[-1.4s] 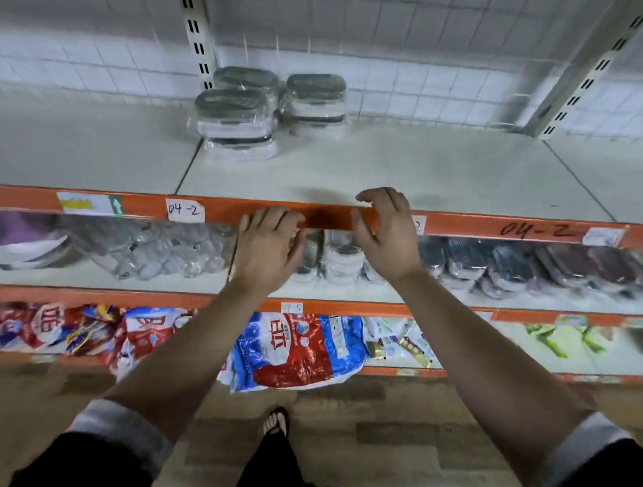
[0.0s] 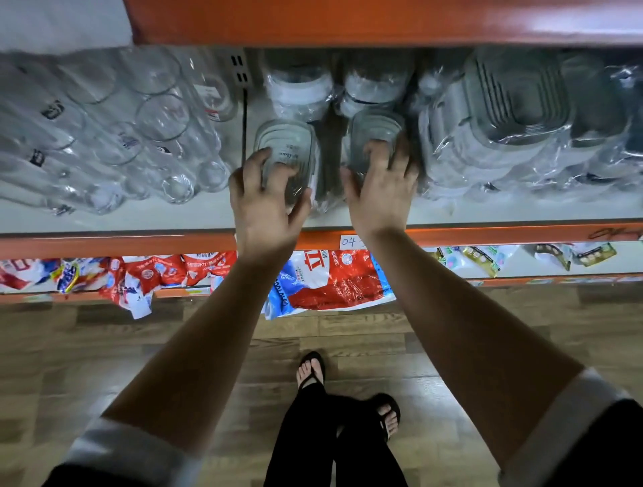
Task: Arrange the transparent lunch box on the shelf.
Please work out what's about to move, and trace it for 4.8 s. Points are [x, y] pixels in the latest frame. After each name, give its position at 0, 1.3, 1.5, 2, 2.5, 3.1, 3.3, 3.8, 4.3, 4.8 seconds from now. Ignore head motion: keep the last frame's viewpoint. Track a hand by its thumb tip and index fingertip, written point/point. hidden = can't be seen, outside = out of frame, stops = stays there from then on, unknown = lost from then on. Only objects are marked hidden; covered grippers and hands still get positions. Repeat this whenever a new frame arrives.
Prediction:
clear lunch box with gray lid: [286, 159] hidden outside outside outside outside stops
clear lunch box with gray lid: [374, 146] hidden hidden outside outside outside outside hidden hidden hidden

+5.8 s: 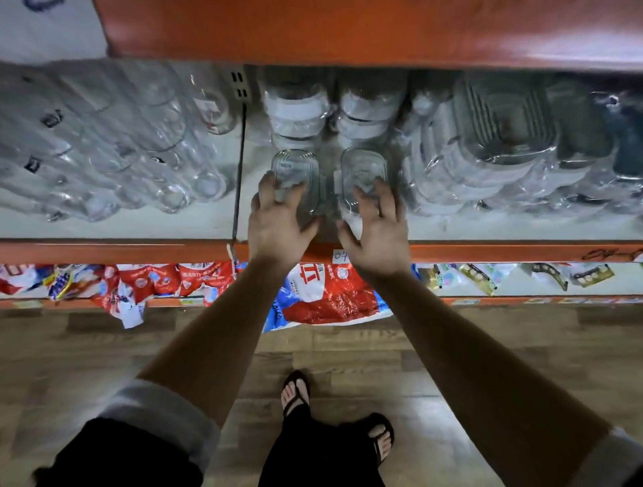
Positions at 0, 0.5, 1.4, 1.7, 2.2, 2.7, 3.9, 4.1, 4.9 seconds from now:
clear lunch box with gray lid: [363, 179] [360, 182] outside hidden hidden outside outside outside hidden
left hand: [320, 217]/[301, 180] [301, 216]/[289, 190] outside/[454, 434] unknown
right hand: [339, 220]/[356, 187] [340, 202]/[360, 180] outside unknown

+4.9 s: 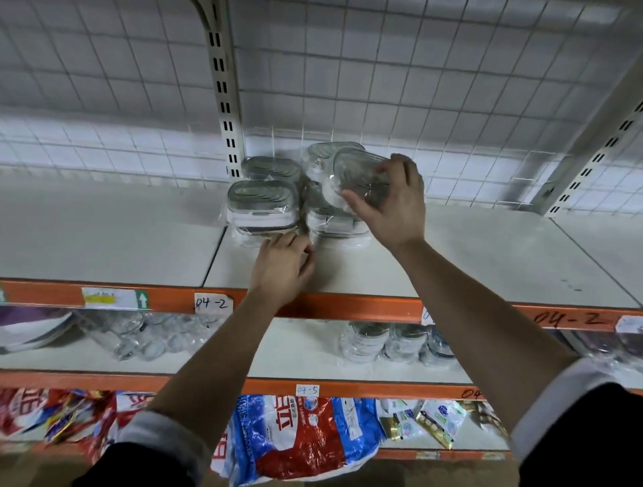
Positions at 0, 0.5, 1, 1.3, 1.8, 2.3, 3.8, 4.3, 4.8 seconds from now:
clear lunch box with gray lid: [358, 181] [330, 190] [338, 190] stops
clear lunch box with gray lid: [289, 312] [289, 312] [289, 312] [289, 312] [289, 312] [278, 293] [265, 409] [312, 350] [309, 281]
clear lunch box with gray lid: [325, 306] [325, 306] [325, 306] [325, 306] [325, 306] [314, 295] [334, 390] [401, 342] [386, 282]
left hand: [309, 255]/[306, 254] [305, 254]/[299, 256] [342, 314]/[334, 315] [342, 377]/[334, 376] [292, 345]/[293, 343] [288, 297]/[284, 281] [279, 434]/[266, 425] [313, 376]/[300, 358] [309, 292]/[289, 275]
right hand: [344, 193]/[377, 175] [332, 193]/[349, 176] [409, 282]/[410, 267] [378, 357]/[376, 344] [318, 364]/[322, 341] [304, 320]/[309, 300] [320, 420]/[342, 396] [391, 375]/[411, 341] [397, 299]/[393, 272]

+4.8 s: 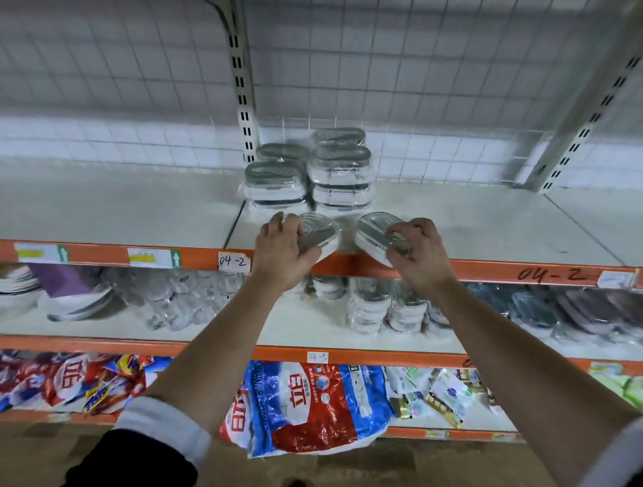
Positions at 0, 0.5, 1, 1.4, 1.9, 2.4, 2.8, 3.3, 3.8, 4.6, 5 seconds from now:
clear lunch box with gray lid: [314, 236] [297, 192] [277, 131] [287, 140] [280, 133] stops
clear lunch box with gray lid: [381, 237] [381, 226] [379, 223] [378, 218] [380, 223] [349, 143] [257, 147] [265, 156] [276, 159] stops
left hand: [315, 247]/[298, 234] [300, 211]/[277, 189] [280, 140]/[272, 110] [282, 148]/[287, 129] [292, 164]/[291, 159] [293, 224]/[289, 226] [294, 222]/[287, 231] [292, 223]/[286, 231] [315, 261]/[311, 266] [386, 308]/[377, 281] [390, 295]/[373, 284]
right hand: [391, 253]/[388, 231] [391, 218]/[396, 221] [391, 217]/[396, 218] [386, 214]/[395, 215] [372, 233]/[394, 218] [344, 160]/[368, 143] [251, 159]/[266, 137] [264, 158]/[275, 146] [346, 208]/[349, 197] [411, 316]/[414, 297] [399, 302]/[415, 292]

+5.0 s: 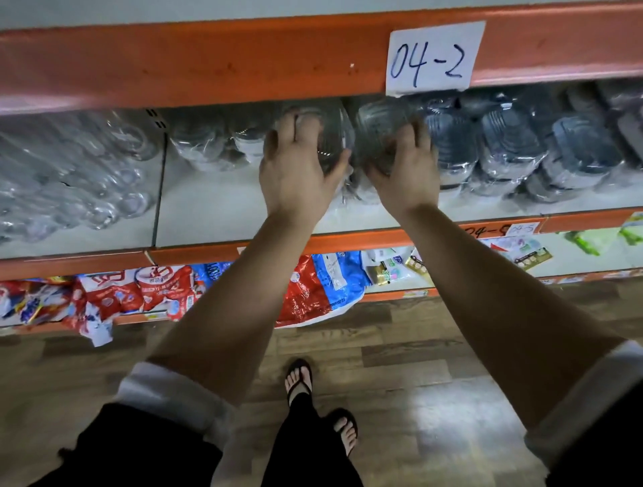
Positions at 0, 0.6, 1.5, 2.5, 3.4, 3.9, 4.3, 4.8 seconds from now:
clear lunch box with gray lid: [316, 136] [294, 215] outside hidden outside outside stops
clear lunch box with gray lid: [384, 131] [399, 216] outside outside outside outside hidden outside
left hand: [346, 150]/[315, 132] [328, 259]/[293, 232] [30, 18]/outside unknown
right hand: [366, 160]/[395, 139] [381, 245]/[411, 228] outside outside outside outside unknown

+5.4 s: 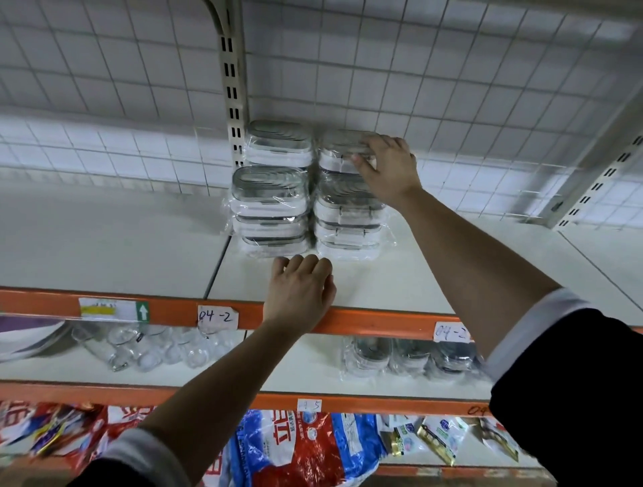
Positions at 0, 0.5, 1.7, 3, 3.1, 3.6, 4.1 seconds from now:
clear lunch box with gray lid: [369, 350] [369, 350] [375, 335] [417, 365] [399, 339] [347, 292] [316, 217]
clear lunch box with gray lid: [412, 352] [412, 352] [413, 343] [514, 394] [505, 364] [433, 286] [412, 266]
left hand: [327, 278]/[320, 277] [365, 345]/[350, 312] [389, 355]/[370, 335] [419, 410]/[396, 376] [401, 382]/[380, 348] [350, 304]/[331, 282] [326, 245]/[304, 195]
right hand: [354, 153]/[361, 139] [456, 275]/[451, 261] [407, 356]/[414, 347] [501, 420]/[513, 402] [498, 391]/[507, 367] [441, 299]/[432, 278] [410, 267]/[426, 264]

